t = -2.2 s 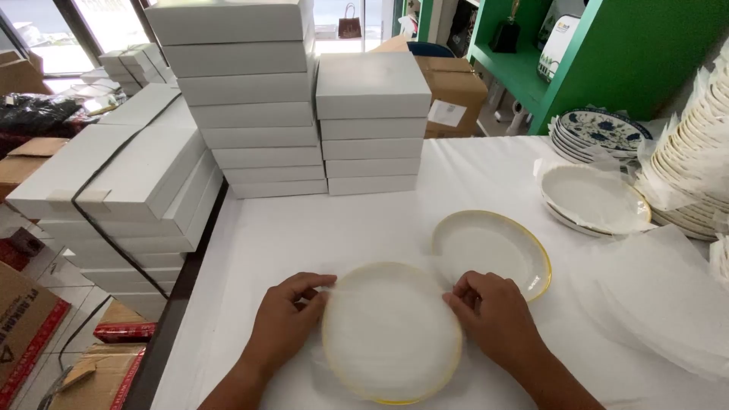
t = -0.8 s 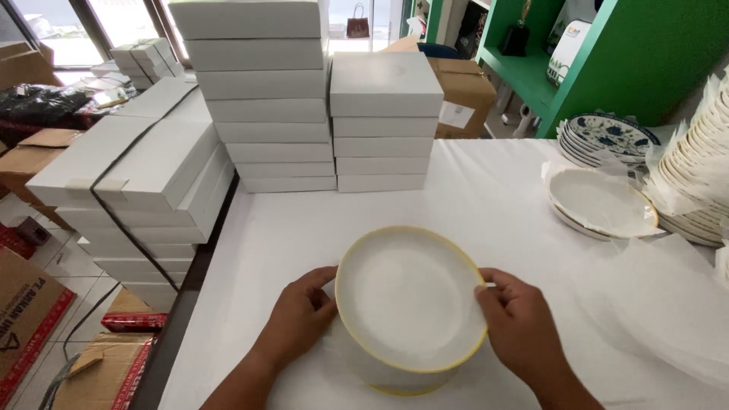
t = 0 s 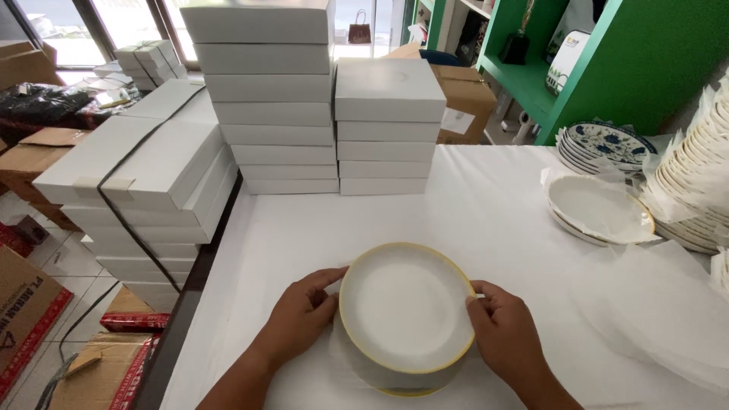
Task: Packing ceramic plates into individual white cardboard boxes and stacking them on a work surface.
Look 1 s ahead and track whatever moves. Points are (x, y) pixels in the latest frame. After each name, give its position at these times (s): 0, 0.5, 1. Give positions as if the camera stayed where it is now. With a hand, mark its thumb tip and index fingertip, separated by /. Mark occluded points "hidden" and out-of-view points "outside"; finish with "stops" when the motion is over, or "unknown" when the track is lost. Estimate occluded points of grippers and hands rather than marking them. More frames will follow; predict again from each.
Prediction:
yellow-rimmed white plate: (407, 307) (405, 321) (404, 325)
left hand: (335, 296)/(357, 270) (329, 302)/(354, 272) (337, 296)/(336, 250)
right hand: (471, 300)/(452, 295) (470, 310)/(454, 311) (459, 288)/(468, 281)

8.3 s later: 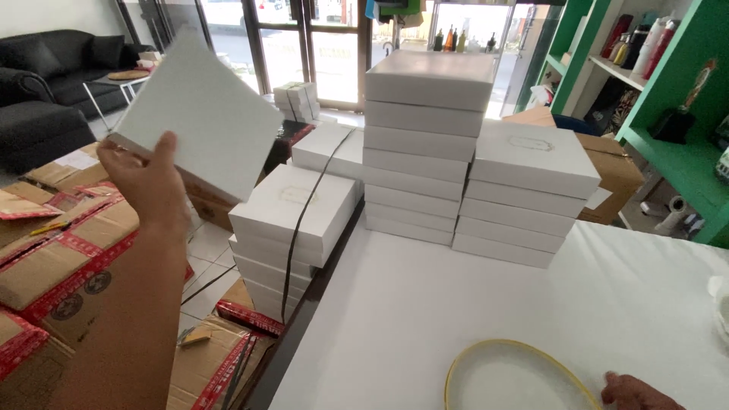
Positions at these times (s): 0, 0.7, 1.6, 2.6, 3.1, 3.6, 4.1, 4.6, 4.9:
white box with gold emblem: (196, 120) (571, 310) (614, 311) hidden hidden (615, 310) (589, 304) (595, 333) (574, 315)
black packing strap: (298, 222) (298, 222) (230, 207) (229, 162) hidden hidden hidden hidden hidden
left hand: (171, 134)/(125, 132) (463, 356)/(462, 284) (254, 170)/(252, 171) (237, 127)/(241, 112) (272, 124)/(272, 129) (190, 225)/(190, 234) (378, 246)/(383, 236) (550, 378)/(543, 312) (533, 326)/(496, 290)
right hand: (620, 408)/(602, 389) (641, 325)/(615, 318) (656, 327)/(638, 334) unknown

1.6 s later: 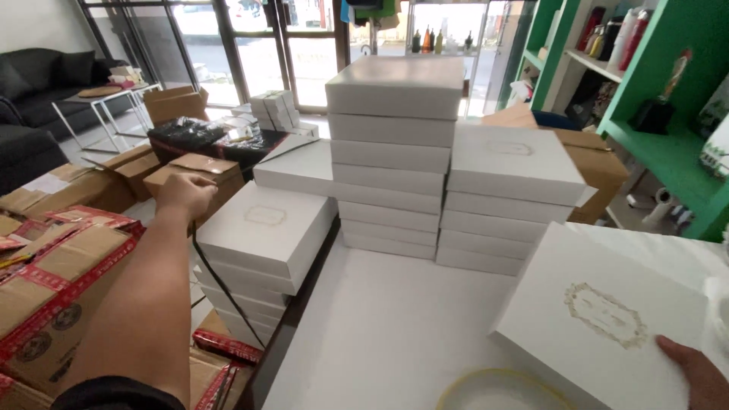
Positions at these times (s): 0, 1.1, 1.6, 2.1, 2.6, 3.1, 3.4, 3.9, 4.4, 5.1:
white box with gold emblem: (609, 319) hidden hidden (610, 313) (583, 326) (592, 365) (568, 351) (520, 345) (533, 368) (552, 380)
black packing strap: (194, 233) (189, 185) hidden hidden hidden hidden hidden hidden hidden hidden
left hand: (217, 193)/(216, 193) (193, 148)/(198, 130) (241, 138)/(242, 144) (157, 253)/(158, 262) (344, 281)/(348, 268) outside/(533, 347) (521, 372)/(480, 322) (481, 356)/(459, 314) (507, 392)/(477, 332) (486, 362)/(504, 365)

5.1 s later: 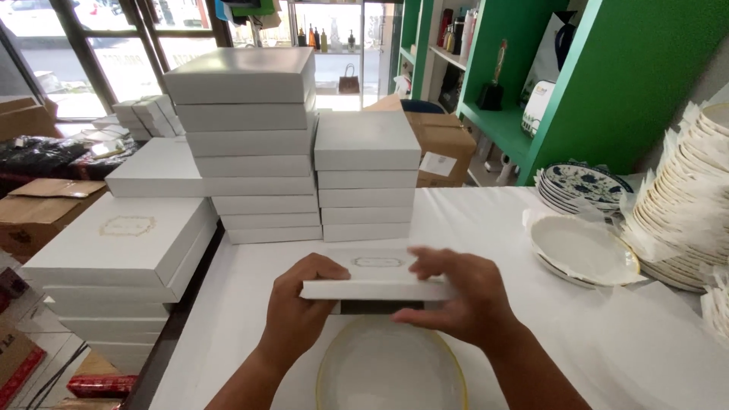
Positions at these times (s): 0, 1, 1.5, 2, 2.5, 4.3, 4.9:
yellow-rimmed white plate: (391, 370) (391, 370) (391, 370) (391, 370) (391, 370) (524, 388) hidden
white box with gold emblem: (376, 282) (355, 261) (368, 250) (383, 246) (404, 255) (438, 331) (448, 339)
left hand: (336, 286)/(346, 282) (326, 278)/(289, 253) (274, 254)/(258, 238) (310, 270)/(320, 266) (343, 295)/(356, 266) (379, 327)/(386, 316) (386, 309)/(381, 288)
right hand: (395, 322)/(415, 257) (426, 269)/(420, 235) (466, 231)/(449, 224) (480, 221)/(493, 220) outside (549, 370)/(539, 398) (522, 369)/(496, 367)

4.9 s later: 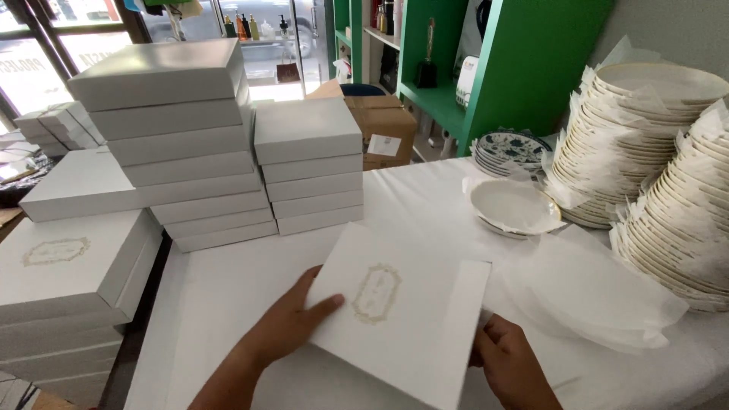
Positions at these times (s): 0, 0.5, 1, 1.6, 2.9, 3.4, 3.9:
yellow-rimmed white plate: hidden hidden hidden (316, 294) (313, 265) hidden hidden
white box with gold emblem: (399, 307) (413, 306) (388, 305) (332, 294) (326, 277) stops
left hand: (337, 291)/(332, 272) (350, 302)/(341, 267) (328, 293)/(340, 273) (277, 296)/(293, 296) (253, 292)/(267, 275) (237, 280)/(257, 263) (272, 292)/(260, 279)
right hand: (465, 321)/(444, 324) (468, 340)/(456, 325) (442, 353)/(433, 328) (359, 308)/(373, 244) (373, 273)/(382, 232) (394, 251)/(377, 237) (387, 262)/(379, 245)

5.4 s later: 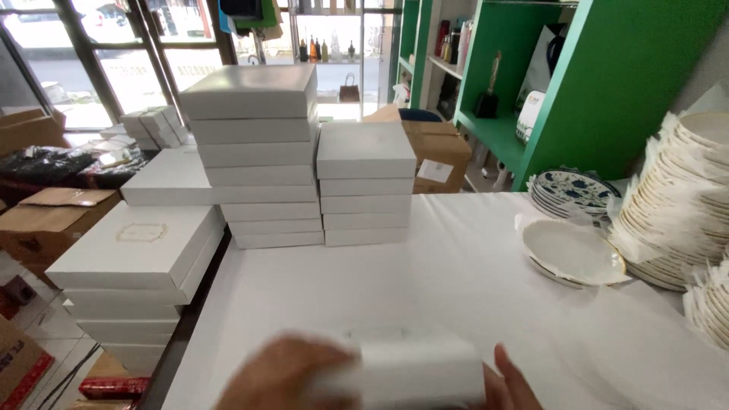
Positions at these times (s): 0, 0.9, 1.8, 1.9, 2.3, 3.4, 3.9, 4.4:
white box with gold emblem: (410, 367) (378, 118) (360, 129) stops
small stack of tissue-lined plates: (572, 253) (572, 253) (572, 253) (572, 253) (572, 253) (514, 230) (388, 352) (382, 369)
left hand: (345, 394)/(353, 362) (352, 321)/(355, 309) (346, 322)/(353, 309) (345, 323)/(351, 311) (345, 323)/(352, 310) (348, 320)/(354, 305) (333, 298)/(354, 316) (337, 329)/(350, 349)
right hand: (493, 354)/(446, 350) (419, 111)/(427, 113) (399, 125)/(404, 123) (401, 121)/(417, 116) (419, 206)/(426, 195) (527, 237)/(543, 245) outside unknown

